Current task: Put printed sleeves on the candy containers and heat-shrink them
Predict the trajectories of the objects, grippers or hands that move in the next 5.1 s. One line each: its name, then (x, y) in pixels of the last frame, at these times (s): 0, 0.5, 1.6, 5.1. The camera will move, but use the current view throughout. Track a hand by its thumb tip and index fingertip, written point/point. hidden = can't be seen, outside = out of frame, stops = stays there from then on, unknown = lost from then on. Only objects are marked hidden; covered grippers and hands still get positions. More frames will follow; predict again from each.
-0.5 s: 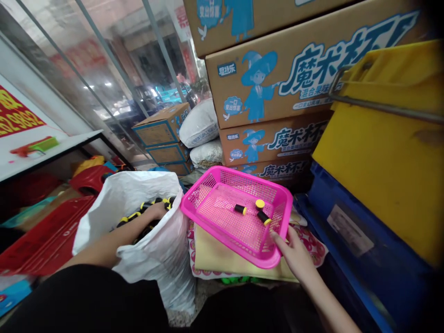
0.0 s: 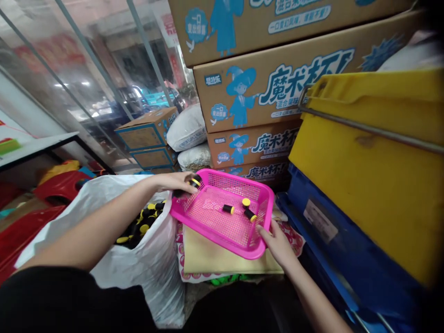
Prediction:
pink plastic basket: (223, 211) (223, 207) (247, 217) (252, 195)
small handful of black and yellow candy containers: (190, 184) (233, 205) hidden hidden
left hand: (199, 194)/(202, 181) (186, 204)/(190, 193) (238, 281)/(244, 280) unknown
right hand: (257, 225)/(258, 217) (261, 218)/(257, 212) (291, 256)/(285, 249) unknown

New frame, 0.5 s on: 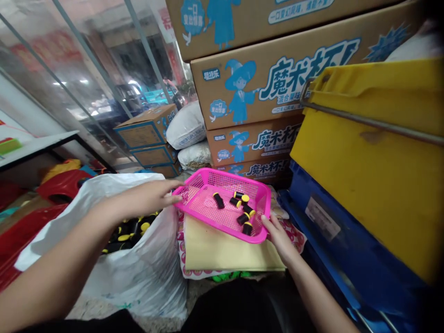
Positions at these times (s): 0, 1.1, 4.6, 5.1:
pink plastic basket: (224, 204) (249, 215) (253, 192) (253, 192)
left hand: (186, 202)/(191, 191) (239, 278)/(246, 278) unknown
right hand: (262, 215)/(258, 210) (293, 254)/(287, 247) unknown

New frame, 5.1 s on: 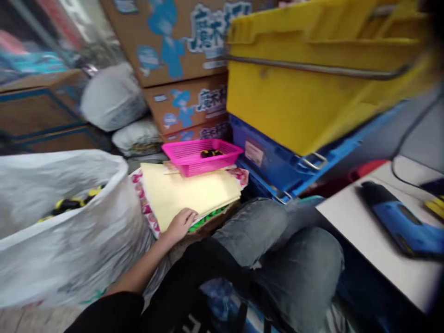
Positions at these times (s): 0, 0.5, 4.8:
left hand: (195, 217)/(196, 218) (175, 205)/(161, 198) unknown

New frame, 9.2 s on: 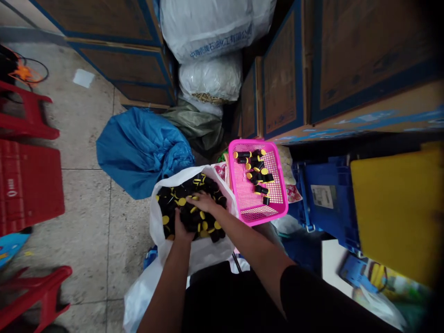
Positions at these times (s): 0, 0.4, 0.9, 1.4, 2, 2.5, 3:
bunch of black and yellow candy containers: (191, 215) (190, 226) (257, 182) hidden hidden hidden hidden
bunch of black and yellow candy containers: hidden hidden hidden (188, 208) (194, 214) (228, 216) (255, 185)
left hand: (179, 208)/(190, 202) (174, 217)/(181, 208) (233, 183)/(232, 181) (176, 209)/(188, 207) (178, 210)/(190, 200) (205, 202)/(218, 193) (205, 195)/(207, 193)
right hand: (185, 198)/(191, 195) (184, 205)/(182, 203) (271, 174)/(266, 170) (190, 186)/(195, 183) (184, 200)/(187, 192) (227, 193)/(218, 187) (263, 173)/(257, 171)

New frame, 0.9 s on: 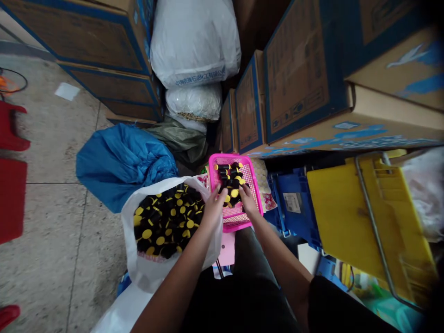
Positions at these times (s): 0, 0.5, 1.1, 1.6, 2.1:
bunch of black and yellow candy containers: hidden (169, 220) (175, 225) (204, 223) (231, 195)
left hand: (210, 193)/(210, 191) (157, 221)/(170, 219) (159, 221)/(172, 211) (184, 211)/(196, 203) (185, 205)/(187, 204)
right hand: (243, 185)/(241, 182) (172, 198)/(177, 194) (165, 211)/(169, 204) (202, 201)/(195, 197) (236, 183)/(232, 182)

